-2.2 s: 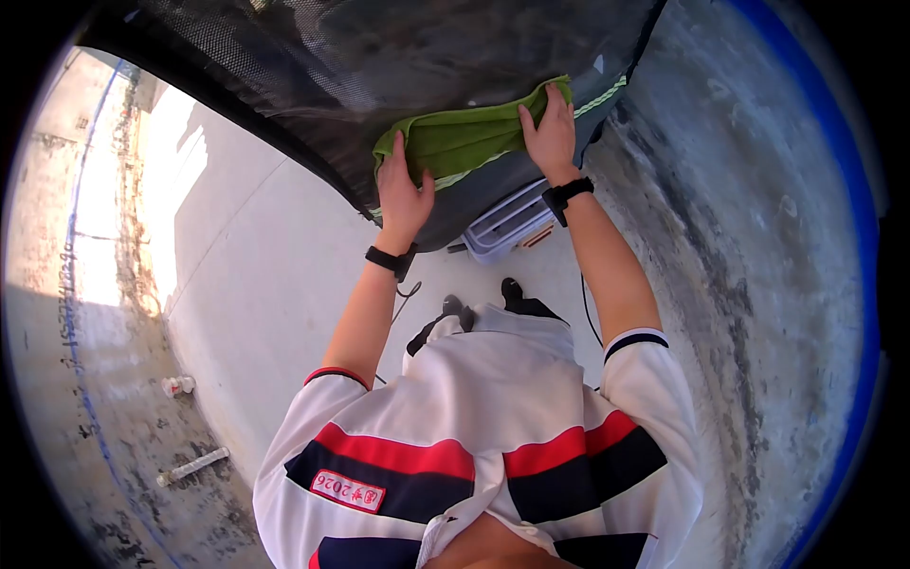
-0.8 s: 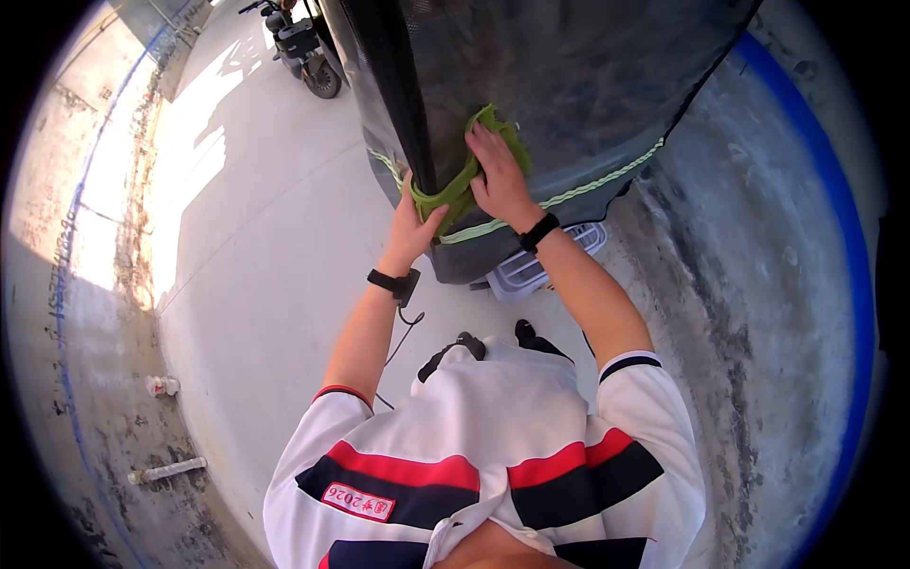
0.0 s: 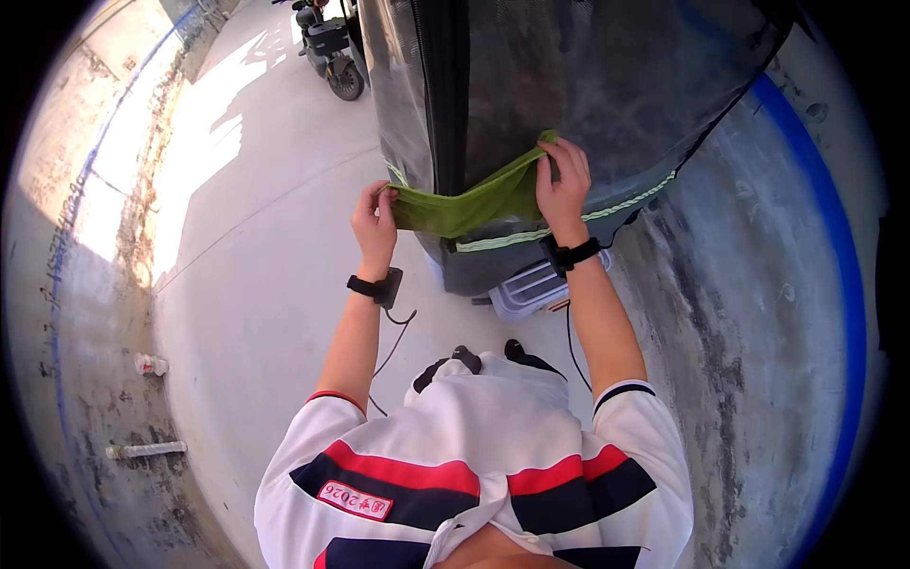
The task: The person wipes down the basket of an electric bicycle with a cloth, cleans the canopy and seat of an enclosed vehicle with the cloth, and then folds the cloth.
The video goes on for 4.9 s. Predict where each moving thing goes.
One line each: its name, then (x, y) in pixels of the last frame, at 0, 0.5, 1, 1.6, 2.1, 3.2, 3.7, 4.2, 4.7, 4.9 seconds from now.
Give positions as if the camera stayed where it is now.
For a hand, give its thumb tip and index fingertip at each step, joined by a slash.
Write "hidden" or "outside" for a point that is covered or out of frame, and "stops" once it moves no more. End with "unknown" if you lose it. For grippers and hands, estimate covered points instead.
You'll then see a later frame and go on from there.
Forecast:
green cleaning cloth: (469, 208) (494, 152) (476, 119) (469, 176) (473, 221) (533, 181) (453, 171) (473, 181) (477, 219) (474, 223)
left hand: (384, 189)/(386, 182) (419, 146)/(387, 119) (462, 156)/(423, 116) (457, 206)/(443, 177) (455, 244)/(440, 213) (498, 214)/(475, 174) (424, 179)/(385, 143) (472, 205)/(439, 159) (459, 239)/(440, 202) (470, 253)/(444, 218)
right hand: (544, 154)/(543, 143) (569, 117)/(580, 97) (472, 130)/(490, 78) (463, 200)/(473, 156) (482, 237)/(475, 212) (568, 178)/(585, 151) (457, 152)/(488, 102) (484, 186)/(483, 155) (483, 226)/(480, 199) (491, 224)/(492, 191)

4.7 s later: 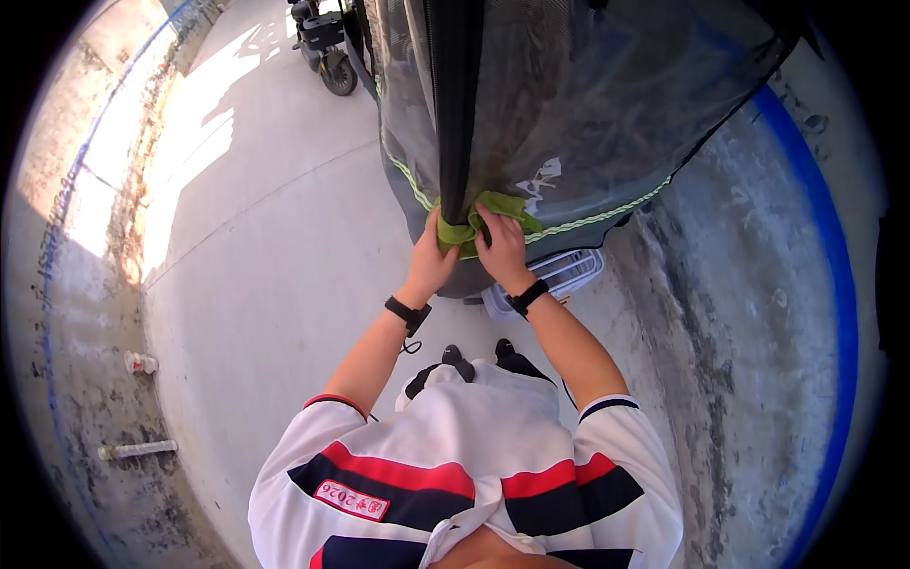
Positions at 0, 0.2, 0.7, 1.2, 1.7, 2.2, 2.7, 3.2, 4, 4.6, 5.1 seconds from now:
green cleaning cloth: (475, 223) (473, 228) (544, 211) (592, 214) (578, 217) (515, 223) (454, 216) (469, 184) (462, 237) (485, 236) (466, 234)
left hand: (457, 244)/(438, 205) (467, 259)/(442, 222) (517, 238)/(502, 198) (554, 234)/(557, 204) (543, 238)/(547, 210) (490, 250)/(494, 223) (417, 206)/(395, 166) (446, 218)/(441, 181) (443, 261)/(439, 229) (440, 231)/(431, 186) (429, 237)/(433, 200)
right hand: (481, 231)/(479, 204) (489, 229)/(491, 196) (580, 201)/(602, 174) (628, 197)/(637, 181) (591, 206)/(604, 185) (517, 222)/(524, 202) (480, 192)/(496, 166) (442, 195)/(480, 154) (452, 240)/(478, 213) (520, 230)/(550, 199) (471, 227)/(498, 201)

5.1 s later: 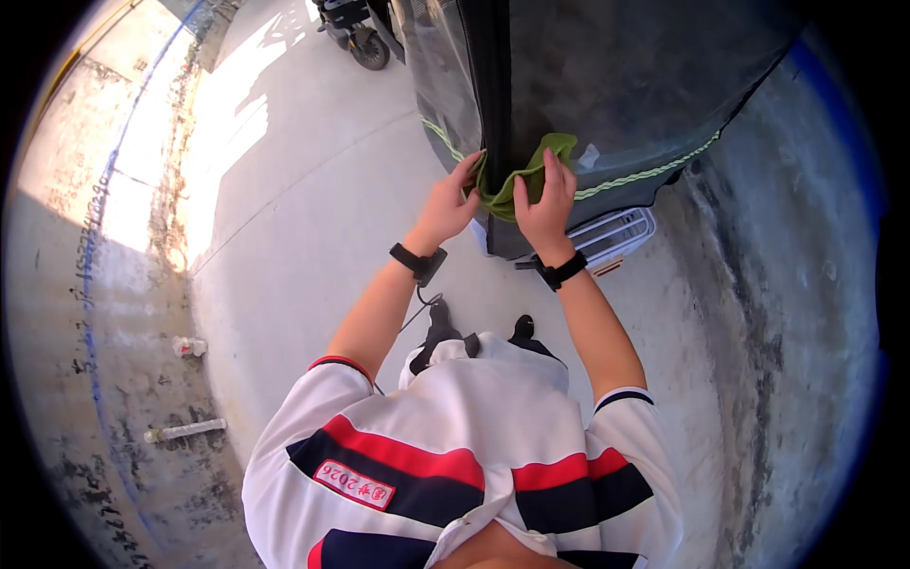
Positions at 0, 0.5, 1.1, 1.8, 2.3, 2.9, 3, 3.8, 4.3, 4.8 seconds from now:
green cleaning cloth: (515, 186) (458, 144) (495, 182) (464, 87) (505, 120) (481, 72) (484, 76) (490, 159) (480, 144) (486, 140)
left hand: (475, 192)/(477, 153) (424, 131)/(409, 90) (477, 193)/(493, 160) (445, 66)/(408, 20) (494, 95)/(495, 50) (479, 63)/(461, 12) (485, 64)/(461, 16) (481, 153)/(483, 122) (472, 120)/(474, 81) (476, 131)/(481, 91)
right hand: (519, 178)/(545, 148) (492, 145)/(540, 121) (499, 182)/(537, 167) (484, 90)/(557, 66) (487, 123)/(558, 93) (487, 87)/(578, 75) (490, 89)/(570, 78) (496, 169)/(489, 157) (502, 168)/(506, 147) (513, 145)/(534, 125)

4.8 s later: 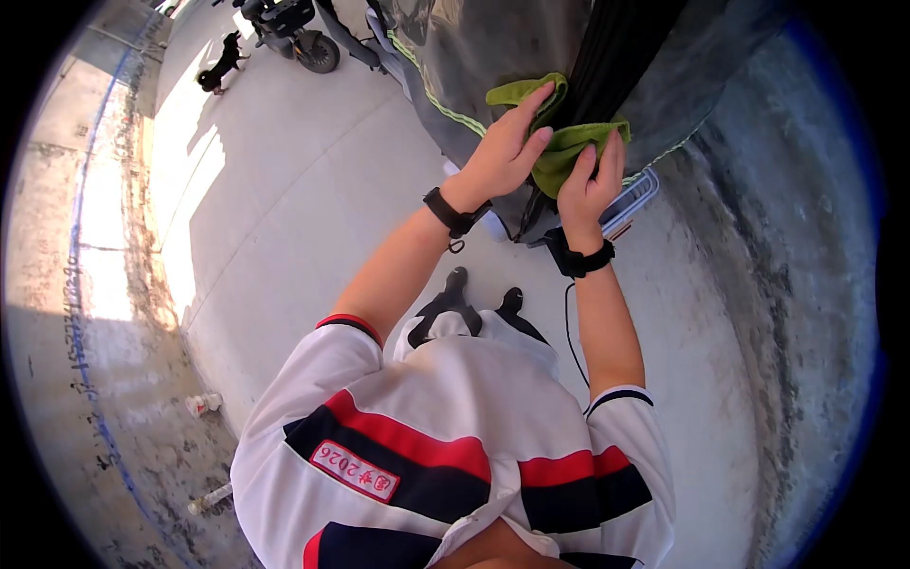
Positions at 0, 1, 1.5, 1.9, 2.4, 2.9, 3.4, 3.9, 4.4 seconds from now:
green cleaning cloth: (557, 142) (516, 140) (449, 94) (405, 83) (379, 45) (370, 17) (364, 11) (355, 19) (358, 23)
left hand: (547, 134)/(543, 86) (501, 113)/(492, 75) (409, 95)/(404, 63) (357, 108)/(353, 80) (331, 72)/(325, 50) (328, 35)/(320, 18) (328, 21)/(327, 6) (319, 23)/(325, 10) (322, 26)/(327, 13)
right hand: (588, 147)/(606, 123) (538, 174)/(545, 159) (490, 100)/(506, 81) (460, 72)/(477, 55) (434, 31)/(454, 17) (417, 10)/outside (405, 6)/outside (395, 20)/(411, 7) (396, 28)/(409, 16)

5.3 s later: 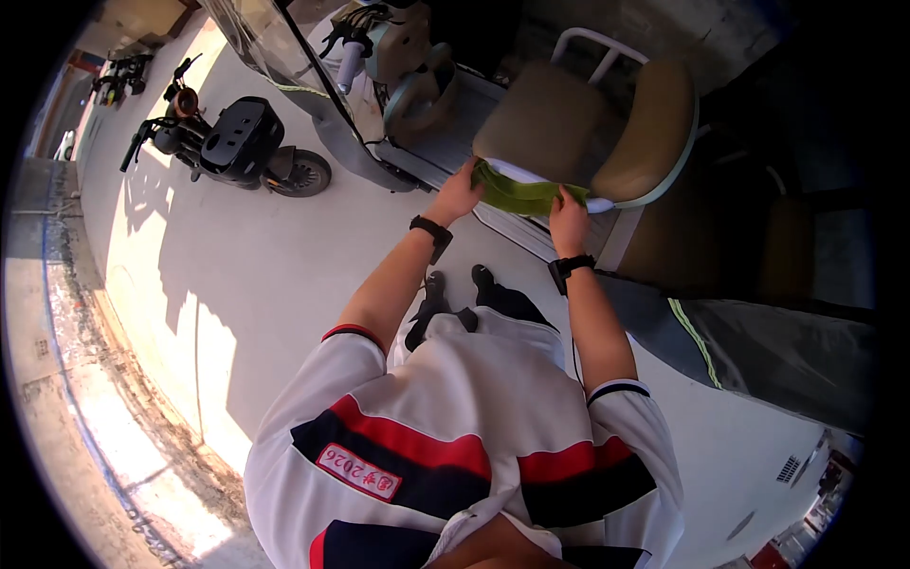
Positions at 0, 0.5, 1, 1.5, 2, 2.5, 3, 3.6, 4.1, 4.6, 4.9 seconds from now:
green cleaning cloth: (523, 193) (544, 193) (554, 195) (538, 191) (532, 189) (496, 177) (458, 179) (480, 172) (525, 189) (540, 188) (535, 185)
left hand: (481, 185)/(474, 155) (514, 186)/(516, 152) (542, 204)/(560, 177) (498, 183)/(507, 152) (502, 180)/(513, 154) (473, 169)/(477, 166) (409, 169)/(411, 164) (440, 167)/(440, 151) (490, 179)/(488, 146) (536, 196)/(552, 173) (530, 200)/(544, 169)
right hand: (556, 199)/(559, 186) (585, 219)/(595, 198) (579, 216)/(588, 194) (563, 215)/(572, 190) (562, 200)/(564, 192) (516, 173)/(520, 169) (487, 167)/(490, 151) (508, 175)/(517, 165) (567, 202)/(573, 189) (575, 204)/(580, 193) (570, 197)/(573, 189)

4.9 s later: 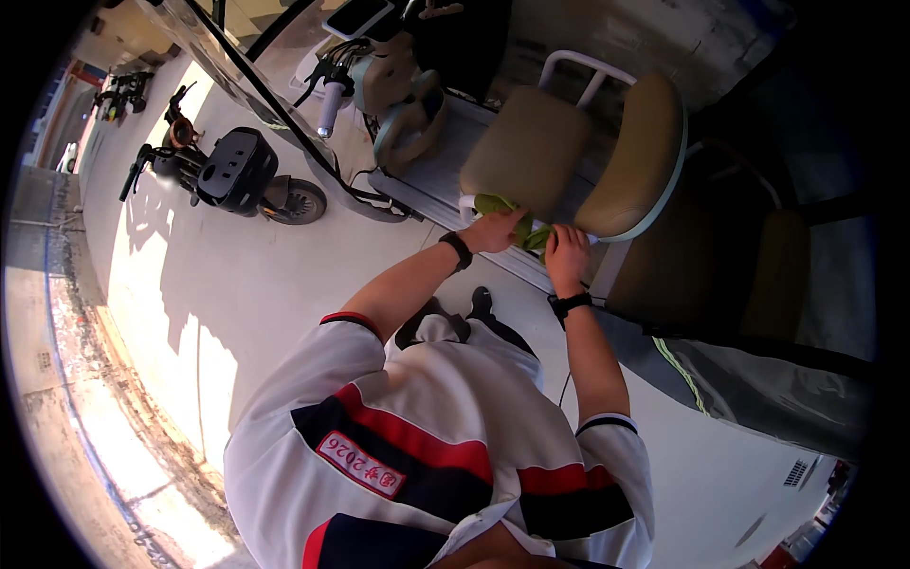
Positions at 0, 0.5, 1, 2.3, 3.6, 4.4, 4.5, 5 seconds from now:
green cleaning cloth: (518, 223) (498, 220) (487, 225) (342, 229) (199, 220) (215, 168) (216, 170) (215, 188)
left hand: (512, 238)/(527, 206) (484, 228)/(489, 193) (464, 227)/(469, 196) (309, 224)/(311, 217) (182, 260)/(183, 257) (203, 175)/(201, 166) (209, 178)/(209, 167) (217, 196)/(221, 183)
right hand: (552, 234)/(555, 226) (527, 225)/(535, 216) (514, 227)/(519, 209) (368, 223)/(357, 211) (217, 181)/(216, 180) (231, 165)/(235, 164) (226, 175)/(231, 174) (208, 217)/(212, 216)

